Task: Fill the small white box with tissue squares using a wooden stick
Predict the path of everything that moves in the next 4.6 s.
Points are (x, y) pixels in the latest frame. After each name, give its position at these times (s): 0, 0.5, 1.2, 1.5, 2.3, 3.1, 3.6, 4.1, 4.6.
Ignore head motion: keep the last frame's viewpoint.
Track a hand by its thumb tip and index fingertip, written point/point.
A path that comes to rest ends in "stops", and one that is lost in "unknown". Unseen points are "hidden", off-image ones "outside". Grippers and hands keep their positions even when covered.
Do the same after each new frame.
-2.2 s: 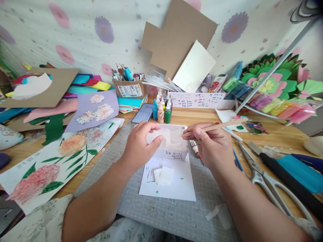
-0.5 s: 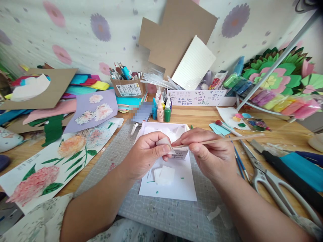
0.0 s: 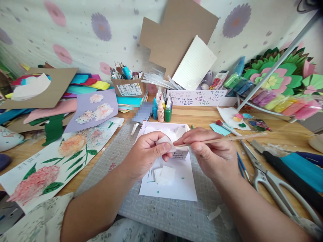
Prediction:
long wooden stick: (218, 141) (218, 142) (219, 143) (219, 144) (219, 143) (219, 142) (217, 140) (206, 138) (203, 131)
white tissue square: (166, 143) (165, 145) (166, 146) (166, 146) (166, 145) (167, 145) (168, 143) (169, 142) (156, 134)
left hand: (173, 145)/(169, 151) (172, 148)/(171, 151) (173, 149)/(172, 152) (174, 148)/(172, 152) (173, 148)/(171, 152) (175, 149)/(168, 151) (163, 141)/(162, 147) (165, 140)/(165, 146) (150, 131)/(152, 134)
right hand: (190, 145)/(185, 144) (189, 147)/(184, 145) (188, 147)/(183, 145) (189, 149)/(184, 146) (189, 149)/(184, 146) (189, 148)/(183, 146) (185, 142)/(179, 144) (181, 140)/(176, 144) (184, 128)/(181, 133)

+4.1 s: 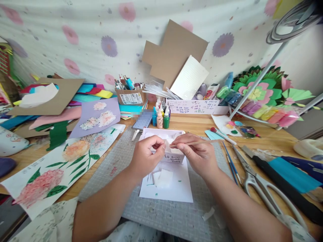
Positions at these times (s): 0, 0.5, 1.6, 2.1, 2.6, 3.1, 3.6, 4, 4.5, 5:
long wooden stick: (198, 143) (197, 137) (198, 131) (196, 136) (202, 131) (205, 137) (207, 142) stops
white tissue square: (167, 146) (155, 139) hidden hidden hidden hidden hidden hidden hidden hidden
white tissue square: hidden hidden hidden (163, 147) (156, 136) (164, 141) (165, 145) stops
left hand: (164, 145)/(163, 150) (150, 137)/(152, 140) (166, 167)/(165, 173) (164, 142)/(161, 146) (157, 133)/(156, 137) (165, 137)/(166, 143) (170, 145)/(170, 151) stops
right hand: (177, 144)/(173, 148) (180, 134)/(178, 138) (183, 131)/(181, 137) (182, 132)/(179, 138) (186, 130)/(182, 136) (185, 141)/(183, 139) (183, 147)/(182, 143) stops

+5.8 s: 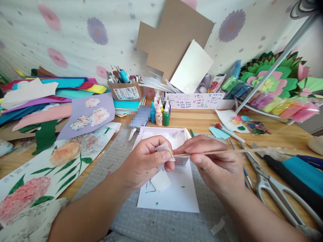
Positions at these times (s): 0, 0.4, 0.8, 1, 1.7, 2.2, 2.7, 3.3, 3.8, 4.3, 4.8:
long wooden stick: (226, 152) (226, 152) (226, 153) (230, 155) (237, 169) (236, 163) (235, 159) (233, 155) (232, 154) (231, 150) (219, 170)
white tissue square: (166, 151) (166, 150) (166, 150) (166, 150) (166, 150) (166, 150) (166, 149) (166, 148) (166, 148) (169, 145) (172, 147)
left hand: (173, 154)/(170, 157) (174, 154)/(170, 156) (175, 155)/(171, 156) (175, 154)/(171, 155) (175, 154)/(170, 155) (176, 153)/(170, 152) (176, 151)/(170, 152) (175, 151)/(170, 152) (175, 151)/(169, 152) (165, 141)/(160, 142) (168, 149)/(169, 153)
right hand: (190, 160)/(189, 153) (189, 159)/(188, 154) (189, 160)/(188, 155) (188, 161)/(186, 154) (186, 162)/(179, 158) (186, 161)/(183, 156) (188, 157)/(184, 155) (188, 155)/(187, 155) (186, 155)/(183, 155) (186, 152)/(184, 153) (180, 158)/(175, 155)

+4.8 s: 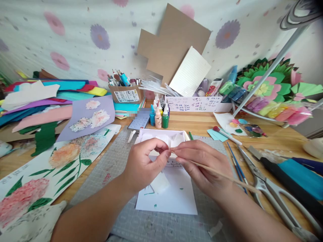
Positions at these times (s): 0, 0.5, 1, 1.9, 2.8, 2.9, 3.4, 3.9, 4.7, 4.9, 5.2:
long wooden stick: (215, 171) (221, 138) (218, 141) (220, 151) (223, 153) (223, 152) (226, 153) stops
white tissue square: (170, 149) (161, 142) (168, 147) (163, 148) stops
left hand: (167, 150)/(167, 154) (154, 143)/(153, 147) (168, 147)/(169, 136) (173, 152)/(166, 158) (173, 151)/(167, 159) (173, 151)/(167, 158) (173, 153)/(170, 157) (174, 154)/(172, 161) stops
right hand: (178, 160)/(173, 156) (190, 141)/(188, 142) (191, 145)/(190, 143) (186, 157)/(184, 154) stops

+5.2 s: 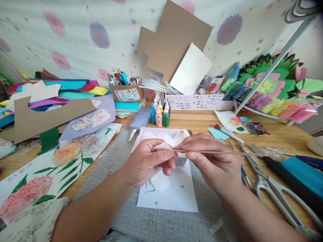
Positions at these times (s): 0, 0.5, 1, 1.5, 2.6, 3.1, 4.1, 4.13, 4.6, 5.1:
long wooden stick: (226, 153) (227, 153) (226, 154) (227, 153) (211, 154) (212, 146) (215, 128) (214, 128) (210, 139) (220, 150)
white tissue square: (165, 147) (165, 147) (165, 146) (166, 149) (170, 148) (168, 143) (160, 140) (159, 140) (168, 144) (164, 145)
left hand: (177, 152)/(173, 157) (178, 152)/(174, 156) (177, 153)/(173, 157) (179, 154)/(174, 158) (172, 148)/(169, 154) (166, 143)/(164, 151) (155, 138)/(154, 144) (155, 138)/(154, 143) (175, 149)/(171, 149) (172, 149)/(169, 156)
right hand: (186, 154)/(183, 152) (186, 155)/(184, 152) (185, 155)/(183, 152) (185, 154)/(182, 152) (177, 152)/(174, 152) (182, 145)/(178, 146) (188, 132)/(188, 131) (189, 131)/(189, 131) (185, 144)/(186, 145) (185, 154)/(185, 151)

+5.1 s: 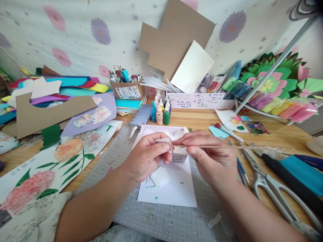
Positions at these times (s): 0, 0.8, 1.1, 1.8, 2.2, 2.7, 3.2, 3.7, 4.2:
long wooden stick: (220, 147) (222, 148) (222, 149) (222, 147) (223, 147) (223, 147) (214, 151) (218, 137) (209, 145)
white tissue square: (165, 142) (164, 141) (164, 141) (165, 141) (166, 142) (171, 146) (173, 146) (166, 137) (172, 141)
left hand: (172, 146)/(170, 152) (173, 144)/(168, 156) (173, 145)/(168, 156) (175, 144)/(170, 153) (176, 145)/(172, 152) (181, 149)/(176, 152) (177, 149)/(172, 151) (163, 141)/(162, 146) (169, 140)/(169, 146)
right hand: (185, 150)/(186, 147) (186, 151)/(186, 148) (185, 151)/(186, 147) (186, 149)/(186, 146) (185, 149)/(185, 146) (185, 146)/(184, 145) (180, 148)/(175, 147) (187, 136)/(183, 137) (178, 145)/(175, 145)

